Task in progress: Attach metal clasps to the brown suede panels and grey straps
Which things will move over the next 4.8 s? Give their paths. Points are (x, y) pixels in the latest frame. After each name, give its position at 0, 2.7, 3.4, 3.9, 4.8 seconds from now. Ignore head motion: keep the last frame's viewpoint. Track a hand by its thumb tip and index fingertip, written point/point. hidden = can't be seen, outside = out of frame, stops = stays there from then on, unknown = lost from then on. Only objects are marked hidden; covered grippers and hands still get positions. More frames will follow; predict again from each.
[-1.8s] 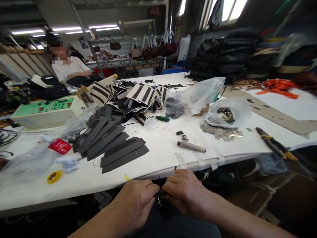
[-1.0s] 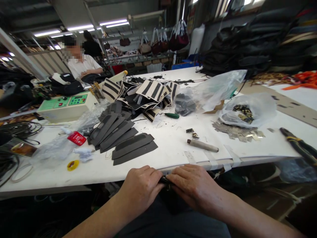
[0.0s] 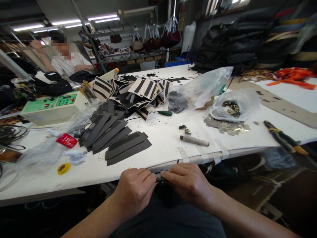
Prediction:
dark grey leather panel: (162, 185) (157, 167) (155, 170) stops
small metal backing plate: hidden (210, 120) (160, 166) stops
left hand: (155, 179)/(152, 186) (152, 180)/(162, 175) (156, 195)/(158, 172) (154, 194)/(157, 169) (154, 192)/(158, 169)
right hand: (169, 177)/(161, 177) (214, 126)/(214, 125) (158, 167)/(161, 164) (157, 167)/(159, 165) (184, 141)/(184, 137)

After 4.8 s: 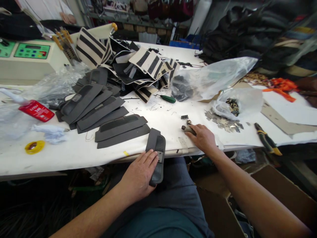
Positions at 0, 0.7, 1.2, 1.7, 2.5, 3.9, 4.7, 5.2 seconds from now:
dark grey leather panel: (156, 157) (155, 157) (156, 157) (155, 157) (166, 185) (167, 166) (168, 166) (104, 109)
tape-wrapped metal tool: (192, 131) (171, 140) (175, 145) (177, 157) (179, 175) (171, 144) (168, 148) (195, 135)
small metal backing plate: (160, 157) (159, 157) (159, 158) hidden hidden (163, 171) (127, 126) (105, 97)
left hand: (154, 180)/(160, 158) (157, 179)/(160, 156) (153, 180)/(158, 157) (154, 181)/(159, 157) (159, 180)/(167, 161) (163, 159)/(163, 166) (167, 161)/(166, 168) (101, 103)/(97, 105)
right hand: (188, 132)/(188, 127) (173, 122)/(173, 133) (166, 137)/(169, 147) unknown

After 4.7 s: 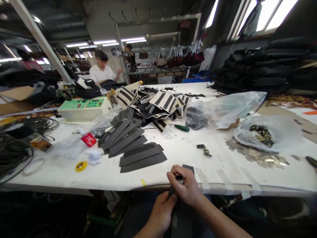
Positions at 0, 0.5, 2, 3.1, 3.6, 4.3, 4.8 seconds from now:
dark grey leather panel: (182, 202) (129, 139) (125, 138) stops
brown panel with grey backing: (141, 153) (141, 153) (151, 160) (151, 202) (150, 201) (173, 231) (174, 209)
tape-wrapped metal tool: (179, 178) (211, 168) stops
metal clasp: (201, 146) (201, 146) (172, 166) (168, 196) (165, 194) (175, 197) (175, 198)
small metal backing plate: (142, 151) (130, 133) hidden (126, 135) stops
left hand: (179, 194)/(181, 203) (128, 136)/(125, 137) (159, 169)/(155, 160) (157, 205)/(165, 191) (162, 203)/(158, 186) (138, 223)/(167, 205) (171, 207)/(168, 187)
right hand: (169, 171)/(176, 181) (194, 163)/(196, 161) (176, 170)/(176, 170) (170, 202)/(174, 199) (171, 202)/(174, 194) (181, 201)/(182, 196) (184, 205)/(181, 198)

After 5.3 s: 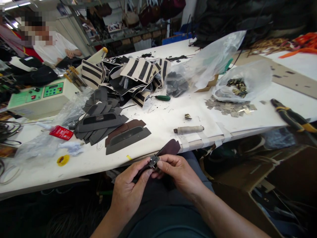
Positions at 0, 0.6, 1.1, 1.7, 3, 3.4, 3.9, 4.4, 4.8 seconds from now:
brown panel with grey backing: (156, 162) (158, 162) (159, 174) (157, 169) (159, 172) (163, 171) (165, 171) (166, 177) (168, 177)
metal clasp: (154, 162) (155, 159) (168, 161) (169, 168) (168, 171) (170, 174) (172, 177) (175, 181) (175, 182)
left hand: (149, 170)/(151, 160) (148, 163)/(149, 157) (153, 168)/(151, 156) (149, 167)/(153, 158) (158, 169)/(164, 165) (160, 172)/(169, 167) (161, 176)/(170, 171) (164, 174)/(165, 173) (164, 177)/(168, 173)
right hand: (157, 161)/(153, 166) (158, 163)/(160, 150) (172, 161)/(172, 162) (172, 166)/(172, 168) (171, 169)/(171, 172) (172, 172)/(172, 173) (175, 175)/(175, 176) (177, 179)/(177, 180) (177, 180)/(178, 181)

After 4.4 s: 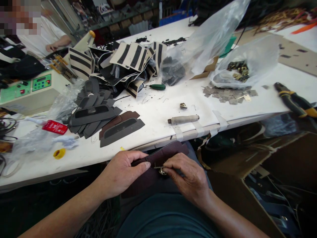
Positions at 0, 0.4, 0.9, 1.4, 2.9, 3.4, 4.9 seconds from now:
brown panel with grey backing: (154, 167) (154, 166) (159, 163) (163, 163) (161, 178) (160, 182) (152, 173)
metal clasp: (161, 170) (160, 171) (164, 172) (167, 174) (164, 185) (161, 189) hidden
left hand: (150, 164)/(154, 162) (150, 166)/(157, 163) (151, 173)/(160, 165) (157, 174)/(158, 169) (154, 182)/(157, 182) (150, 183)/(156, 182) (147, 173)/(151, 172)
right hand: (164, 168)/(163, 169) (163, 169)/(163, 170) (166, 169)/(166, 170) (170, 169)/(170, 171) (167, 182)/(168, 177) (165, 186)/(169, 183) (158, 177)/(152, 170)

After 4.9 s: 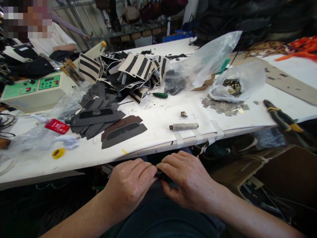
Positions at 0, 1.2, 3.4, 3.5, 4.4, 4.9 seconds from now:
brown panel with grey backing: (158, 175) (157, 162) hidden hidden (152, 150) (150, 150)
small metal backing plate: hidden hidden (240, 110) (236, 111) (162, 146) (155, 147)
left hand: (155, 174)/(158, 173) (150, 167)/(153, 169) unknown
right hand: (164, 178)/(158, 172) (165, 168)/(157, 158) (230, 112)/(232, 113) (229, 112)/(231, 113) (160, 147)/(164, 145) (155, 149)/(157, 147)

